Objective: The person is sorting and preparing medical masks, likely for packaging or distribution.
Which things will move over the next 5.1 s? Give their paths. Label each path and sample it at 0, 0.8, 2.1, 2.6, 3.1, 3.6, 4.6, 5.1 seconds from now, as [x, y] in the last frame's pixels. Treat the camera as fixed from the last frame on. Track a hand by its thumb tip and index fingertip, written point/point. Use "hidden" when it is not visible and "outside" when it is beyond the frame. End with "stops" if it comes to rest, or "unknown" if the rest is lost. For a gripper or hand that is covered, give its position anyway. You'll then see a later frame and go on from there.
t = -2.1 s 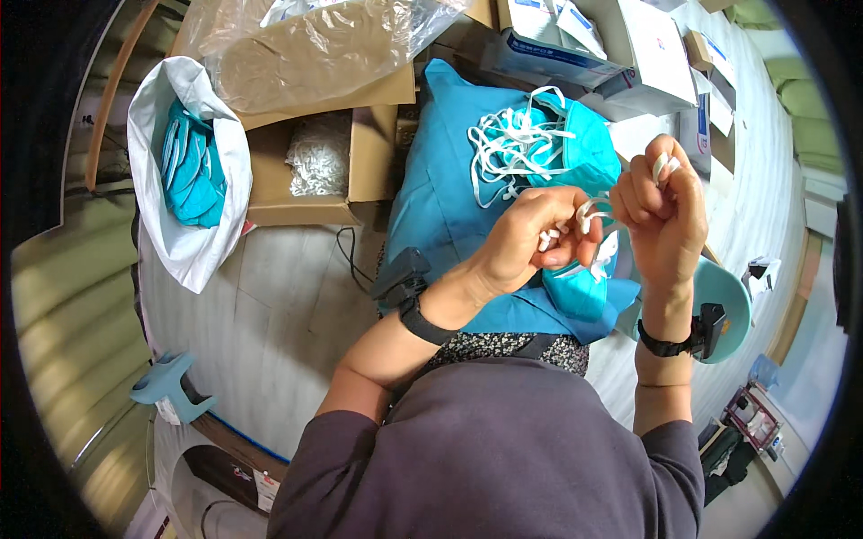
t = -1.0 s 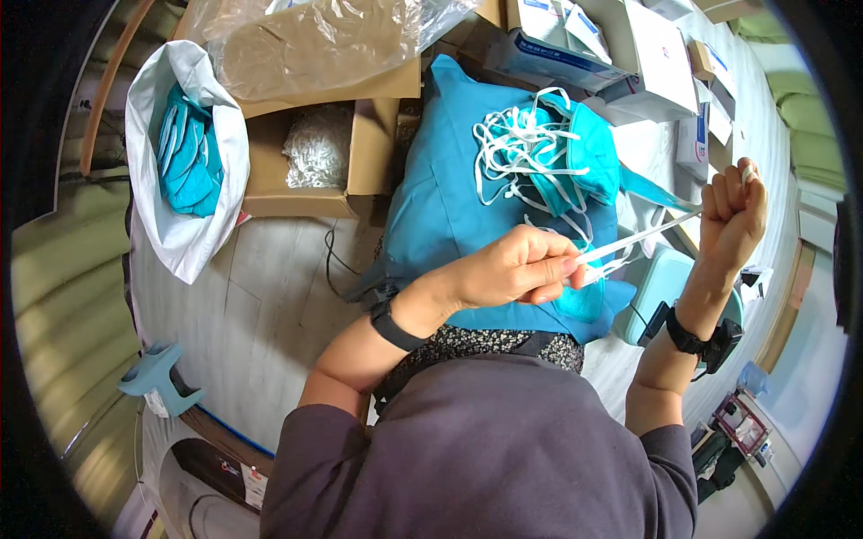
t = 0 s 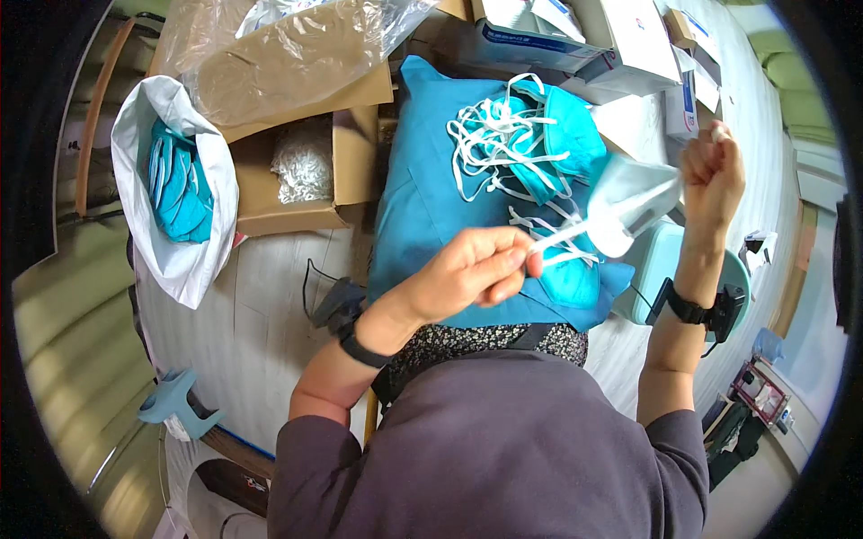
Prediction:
teal folded face mask: [634, 197] [547, 125] stops
teal folded face mask: [569, 279] [569, 279] [625, 257] [661, 213] [670, 175] [594, 188] [593, 268] [624, 278]
left hand: [523, 248]/[530, 272] [361, 165]/[371, 162] [596, 250]/[601, 211] [613, 234]/[606, 207] [623, 274]/[606, 274] [554, 152]/[556, 204] [572, 293]/[549, 322] [526, 285]/[506, 321]
right hand: [722, 130]/[714, 136] [544, 180]/[547, 165] [662, 251]/[650, 248] [703, 219]/[692, 206] [709, 179]/[694, 166] [614, 185]/[628, 161] [677, 218]/[668, 242] [750, 200]/[738, 210]

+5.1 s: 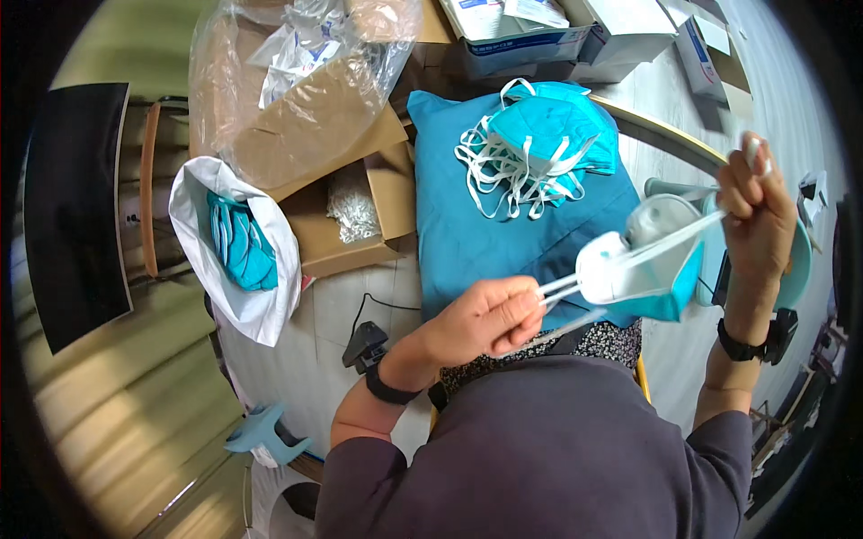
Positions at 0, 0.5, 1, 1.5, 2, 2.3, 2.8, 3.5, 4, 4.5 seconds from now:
teal folded face mask: [647, 269] [536, 207] [517, 223] [527, 228] [579, 207] [551, 191] [563, 180] [519, 166] [511, 141] [505, 152]
left hand: [536, 293]/[523, 329] [513, 224]/[553, 244] [451, 215]/[470, 205] [406, 163]/[398, 159] [550, 218]/[542, 245] [510, 191]/[500, 190] [541, 204]/[538, 192] [514, 207]/[512, 207] [526, 187]/[524, 185] [538, 201]/[528, 186]
right hand: [766, 148]/[756, 165] [594, 173]/[582, 213] [605, 165]/[596, 198] [603, 177]/[595, 214] [564, 294]/[560, 291] [607, 275]/[612, 276] [566, 211]/[583, 193] [659, 152]/[660, 155] [561, 201]/[573, 189] [562, 202]/[572, 193]

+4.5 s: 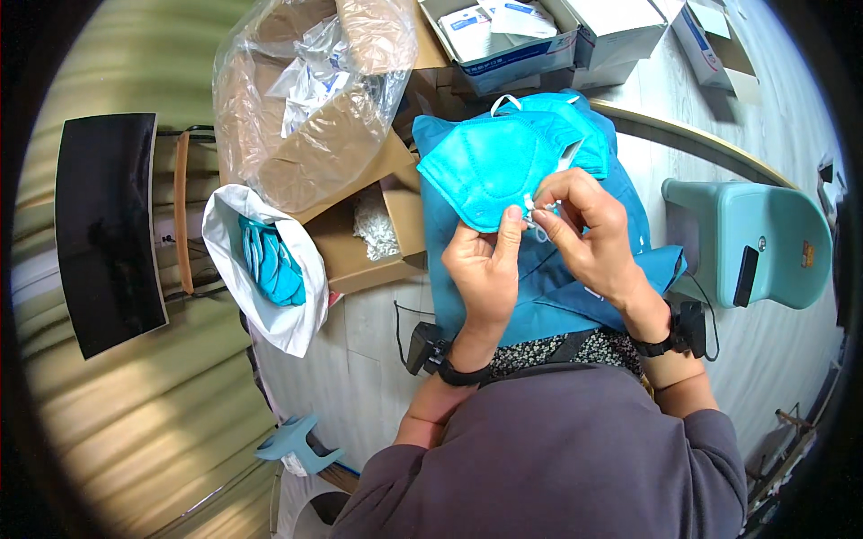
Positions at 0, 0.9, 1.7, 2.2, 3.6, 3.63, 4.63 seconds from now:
teal folded face mask: [553, 131] [553, 131] [553, 131] [553, 131] [553, 131] [553, 131] [550, 149]
teal folded face mask: [483, 171] [537, 271] [506, 224] [513, 263] [270, 280] [269, 279] [272, 271]
left hand: [519, 214]/[509, 201] [487, 270]/[498, 257] [512, 255]/[502, 245] [498, 269]/[490, 287] [277, 271]/[283, 271] [284, 266]/[290, 266] [513, 142]/[505, 130]
right hand: [542, 213]/[549, 203] [606, 187]/[609, 183] [524, 243]/[533, 238] [561, 195]/[581, 201] [572, 206]/[584, 218] [573, 204]/[585, 218] [575, 187]/[594, 145]

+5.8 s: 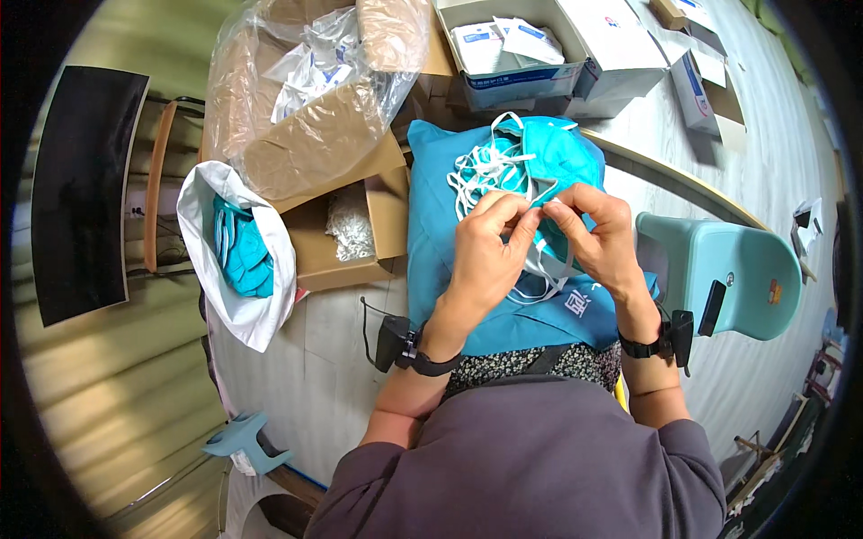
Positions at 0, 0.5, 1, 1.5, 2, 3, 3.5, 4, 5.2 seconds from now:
teal folded face mask: [546, 222] [528, 247] [514, 189] [535, 223] [503, 256] [513, 281] [467, 259] [479, 252] [321, 273]
left hand: [537, 216]/[532, 210] [507, 225]/[497, 230] [495, 207]/[491, 213] [529, 257]/[526, 238] [461, 278]/[471, 266] [490, 281]/[492, 275] [461, 258]/[455, 260] [478, 268]/[469, 259] [293, 270]/[302, 274]
right hand: [560, 201]/[565, 204] [659, 155]/[656, 164] [526, 233]/[526, 227] [598, 196]/[596, 198] [567, 241]/[561, 226] [547, 230]/[525, 253] [581, 265]/[557, 268] [499, 266]/[502, 251] [567, 277]/[569, 274]

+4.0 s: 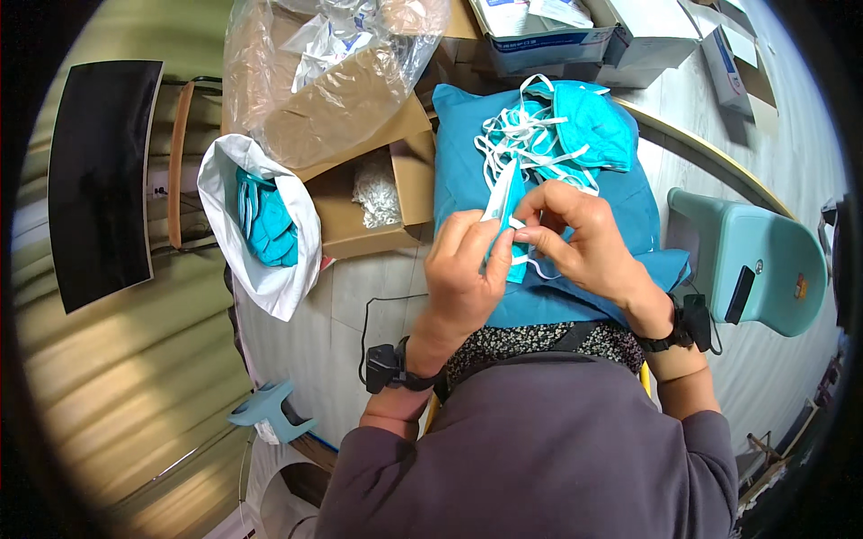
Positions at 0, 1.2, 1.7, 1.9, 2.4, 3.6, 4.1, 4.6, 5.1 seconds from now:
teal folded face mask: [506, 216] [328, 241] [375, 229] [252, 235] [266, 233] stops
teal folded face mask: [593, 125] [593, 125] [593, 125] [593, 125] [593, 125] [599, 147] [624, 133] [564, 149] [562, 181]
left hand: [506, 234]/[496, 225] [311, 236]/[321, 241] [373, 229]/[352, 212] [274, 243]/[267, 243] [410, 193]/[408, 181] [568, 208]/[567, 180] [520, 173]/[527, 136] [560, 185]/[544, 179] [553, 207]/[546, 204]
right hand: [527, 234]/[531, 217] [598, 249]/[600, 245] [598, 237]/[605, 233] [596, 232]/[602, 230] [622, 145]/[635, 128] [623, 148]/[633, 138] [667, 142]/[673, 133] [609, 147]/[618, 125] [595, 139]/[604, 139]

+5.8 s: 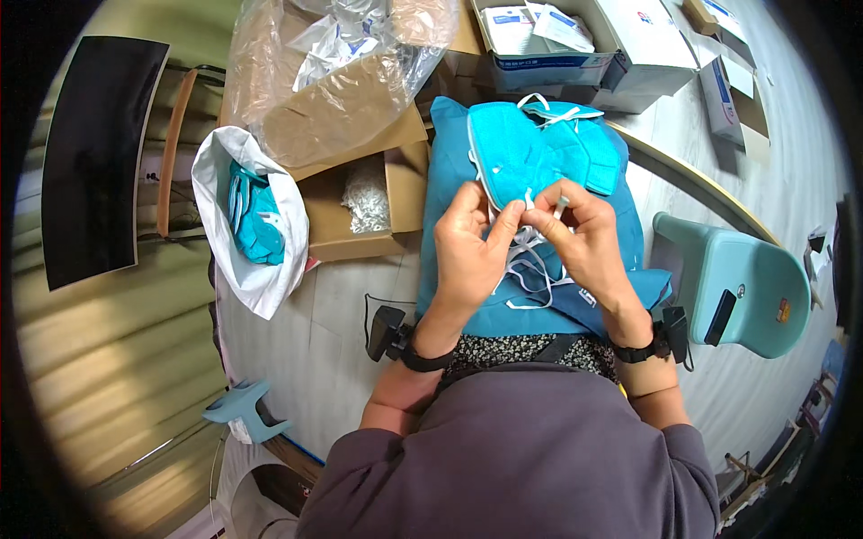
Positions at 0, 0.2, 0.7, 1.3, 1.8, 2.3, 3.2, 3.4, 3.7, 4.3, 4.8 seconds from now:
teal folded face mask: [512, 156] [518, 185] [501, 198] [529, 204] [503, 241] [486, 196] [249, 205] stops
teal folded face mask: [580, 152] [580, 152] [580, 152] [580, 152] [580, 152] [580, 152] [580, 152] [580, 152] [530, 172] [565, 175] [554, 160]
left hand: [518, 203]/[509, 197] [528, 216]/[523, 205] [466, 230]/[481, 221] [501, 235]/[491, 218] [475, 260]/[470, 268] [474, 230]/[468, 235] [296, 212]/[300, 208] [400, 192]/[406, 186] [492, 174]/[486, 147] [557, 200]/[551, 187] [551, 202]/[542, 194]
right hand: [531, 218]/[544, 202] [557, 204]/[566, 197] [563, 212]/[558, 171] [553, 193]/[548, 176] [594, 168]/[604, 168] [503, 245]/[511, 236] [591, 214]/[590, 210] [594, 155]/[610, 144] [589, 174]/[600, 174] [609, 163]/[614, 150] [557, 196]/[563, 188]

